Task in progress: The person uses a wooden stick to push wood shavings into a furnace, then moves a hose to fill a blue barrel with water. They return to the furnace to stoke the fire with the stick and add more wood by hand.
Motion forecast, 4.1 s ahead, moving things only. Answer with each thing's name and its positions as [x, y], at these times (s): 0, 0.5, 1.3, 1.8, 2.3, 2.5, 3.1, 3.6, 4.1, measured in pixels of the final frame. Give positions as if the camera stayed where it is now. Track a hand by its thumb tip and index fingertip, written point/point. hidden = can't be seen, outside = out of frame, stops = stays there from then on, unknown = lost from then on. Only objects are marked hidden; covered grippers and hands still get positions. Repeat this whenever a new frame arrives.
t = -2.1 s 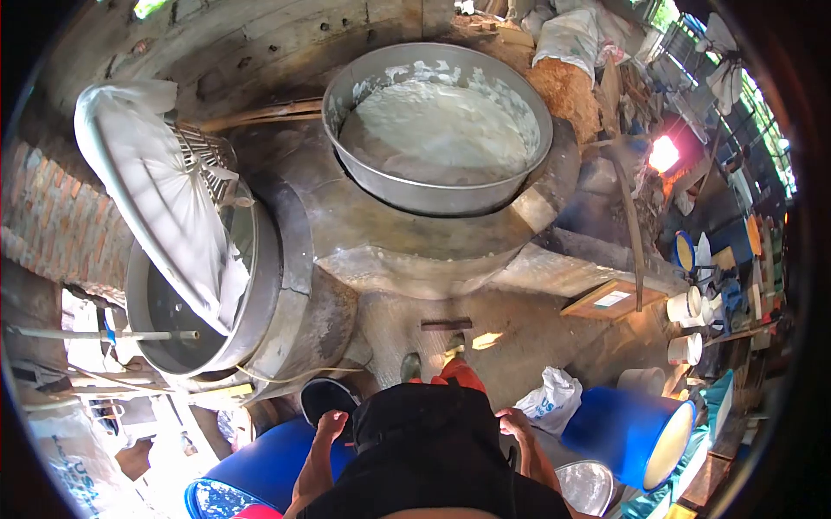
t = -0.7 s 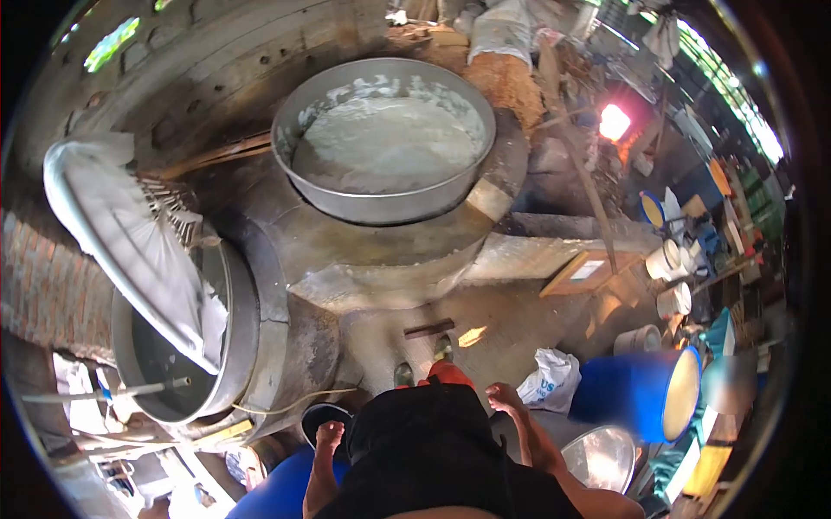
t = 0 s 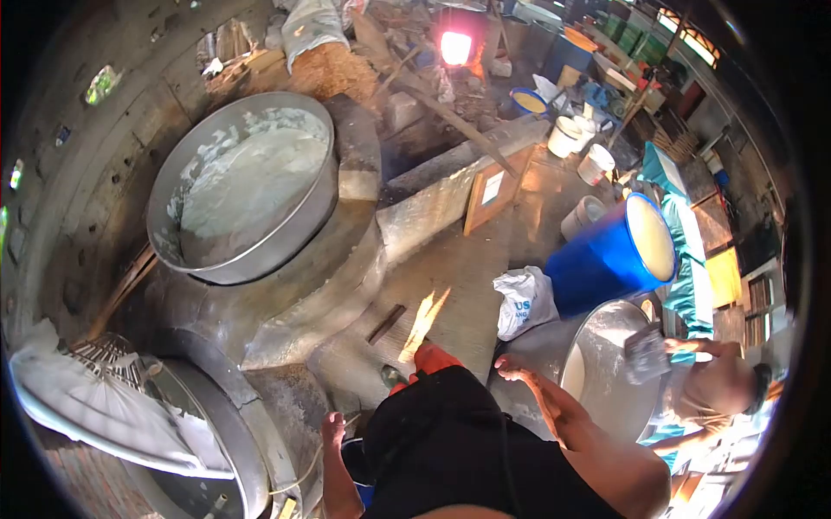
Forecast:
left hand: [339, 413]/[342, 413] [363, 430]/[366, 433] [397, 418]/[399, 419] [418, 451]/[418, 452] [411, 466]/[413, 468] [415, 468]/[417, 469] [384, 448]/[386, 450] [356, 418]/[357, 419] [374, 438]/[377, 441]
right hand: [499, 366]/[494, 365] [494, 346]/[483, 345] [537, 377]/[531, 378] [518, 357]/[514, 357] [521, 361]/[517, 359] [529, 358]/[521, 358] [501, 335]/[494, 335] [490, 347]/[484, 348] [472, 325]/[463, 326]

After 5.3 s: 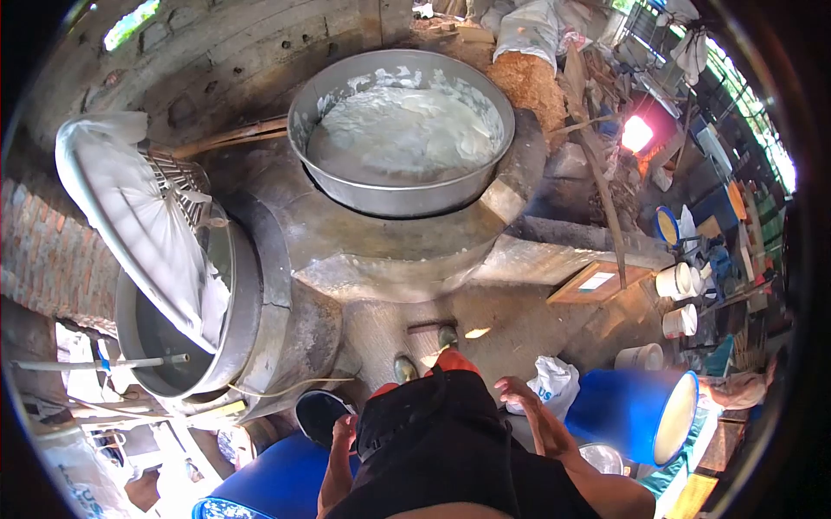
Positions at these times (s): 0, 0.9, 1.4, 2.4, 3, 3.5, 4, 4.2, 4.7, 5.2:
left hand: [354, 414]/[355, 414] [357, 412]/[356, 416] [354, 414]/[351, 416] [353, 415]/[351, 417] [349, 421]/[344, 414] [351, 424]/[352, 419] [351, 418]/[348, 415] [352, 418]/[350, 416] [350, 419]/[352, 419] [352, 436]/[350, 434]

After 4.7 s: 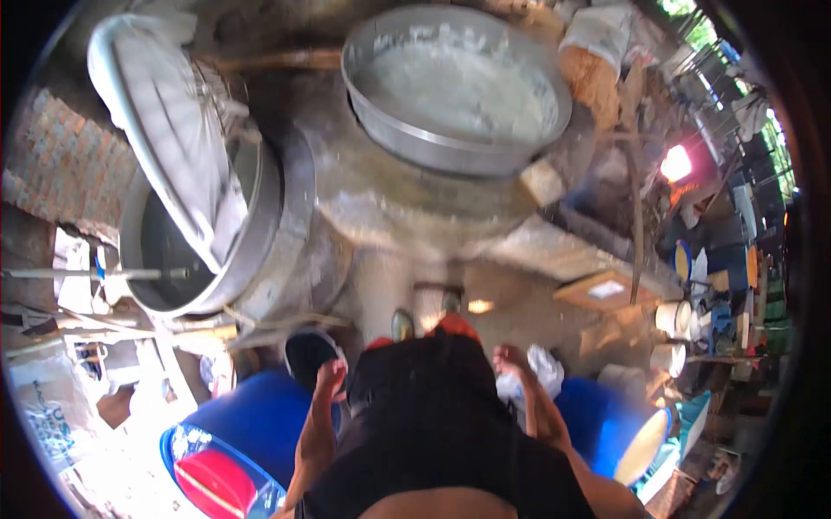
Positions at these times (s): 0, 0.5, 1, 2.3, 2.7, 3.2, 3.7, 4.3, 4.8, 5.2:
left hand: [344, 364]/[345, 365] [341, 383]/[339, 380] [335, 362]/[336, 363] [379, 410]/[377, 411] [380, 427]/[379, 426] [377, 415]/[376, 415] [380, 420]/[376, 420] [376, 407]/[372, 409] [394, 410]/[391, 407] [396, 409]/[393, 406]
right hand: [497, 352]/[497, 350] [500, 365]/[497, 361] [505, 362]/[502, 356] [525, 405]/[524, 397] [531, 390]/[528, 387] [528, 399]/[526, 398] [531, 399]/[529, 398] [533, 401]/[532, 394] stops

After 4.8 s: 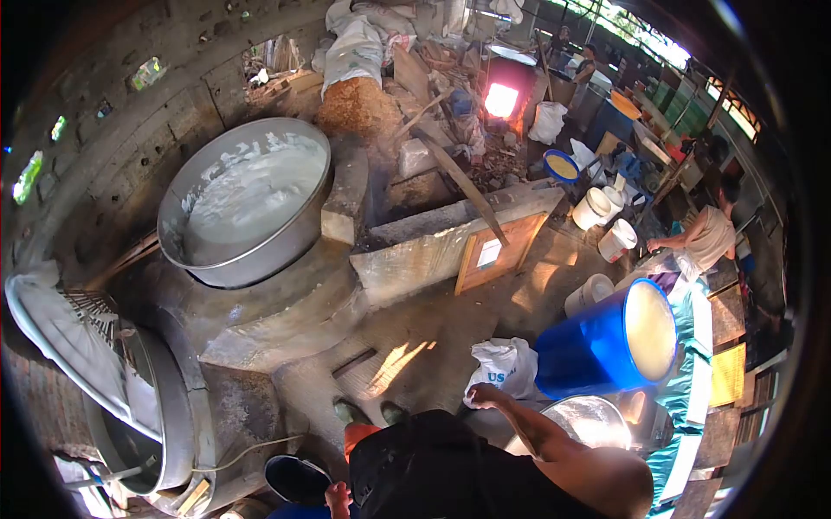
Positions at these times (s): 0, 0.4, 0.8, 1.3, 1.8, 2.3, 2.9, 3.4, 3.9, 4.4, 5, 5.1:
left hand: [343, 481]/[342, 479] [345, 479]/[345, 478] [343, 482]/[346, 483] [346, 481]/[346, 481] [346, 479]/[344, 478] [348, 486]/[350, 487] [351, 493]/[354, 494] [347, 484]/[351, 486] [318, 464]/[322, 466] [306, 412]/[307, 415] [368, 192]/[355, 182] [366, 197]/[354, 187]
right hand: [473, 399]/[469, 395] [467, 395]/[465, 390] [465, 397]/[461, 393] [467, 397]/[463, 392] [468, 399]/[463, 393] [465, 398]/[460, 393] [460, 396]/[456, 392] [464, 401]/[458, 395] [438, 386]/[437, 385] [474, 267]/[472, 270] [445, 109]/[440, 101] [441, 107]/[436, 99]

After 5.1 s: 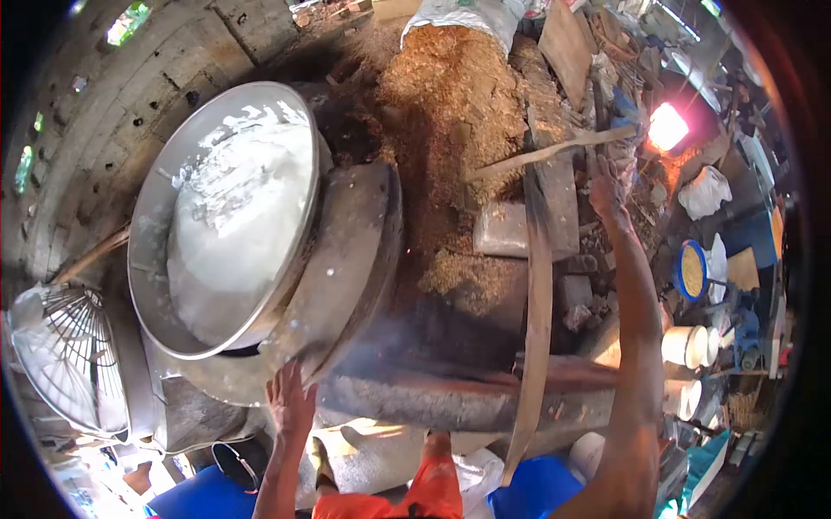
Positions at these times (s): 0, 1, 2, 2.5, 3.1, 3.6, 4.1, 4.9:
wooden stick with flat rake head: [545, 152] [511, 143] [472, 189] [447, 176] [457, 268] [457, 275] stops
small reddish brick piece: hidden hidden hidden [413, 240] [413, 240] [413, 240] [413, 255] [675, 244]
right hand: [598, 180]/[596, 154] [522, 203]/[530, 191] [449, 234]/[457, 230] [437, 218]/[437, 228] [463, 324]/[462, 339] [456, 309]/[471, 293] [419, 262]/[413, 245] [684, 248]/[696, 233]

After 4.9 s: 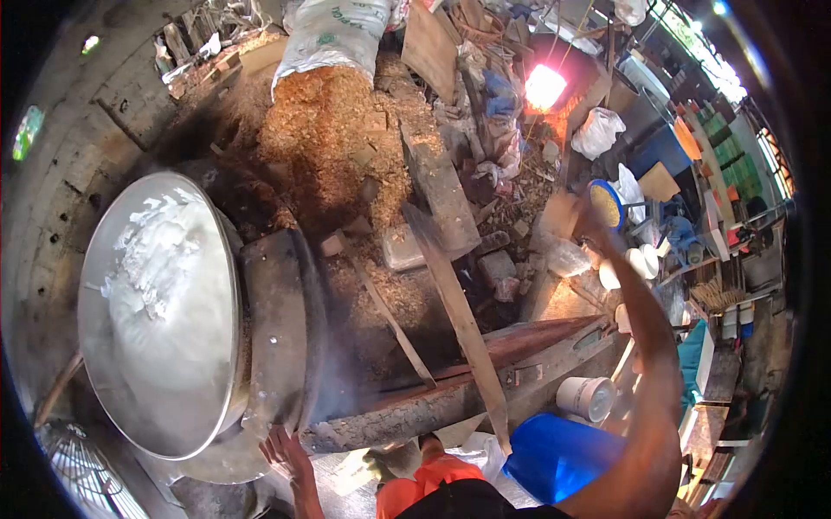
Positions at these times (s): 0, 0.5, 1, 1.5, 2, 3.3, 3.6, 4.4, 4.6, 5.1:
wooden stick with flat rake head: [383, 309] [383, 309] [374, 296] [366, 250] [394, 339] [402, 374] [396, 392] [400, 350] [389, 366] [398, 385]
right hand: [572, 213]/[581, 195] [421, 350]/[423, 338] [402, 350]/[409, 332] [371, 291]/[373, 265] [418, 373]/[401, 341] [441, 421]/[422, 391] [441, 427]/[423, 399] [398, 376]/[389, 349] [417, 393]/[397, 368] [428, 410]/[409, 384]

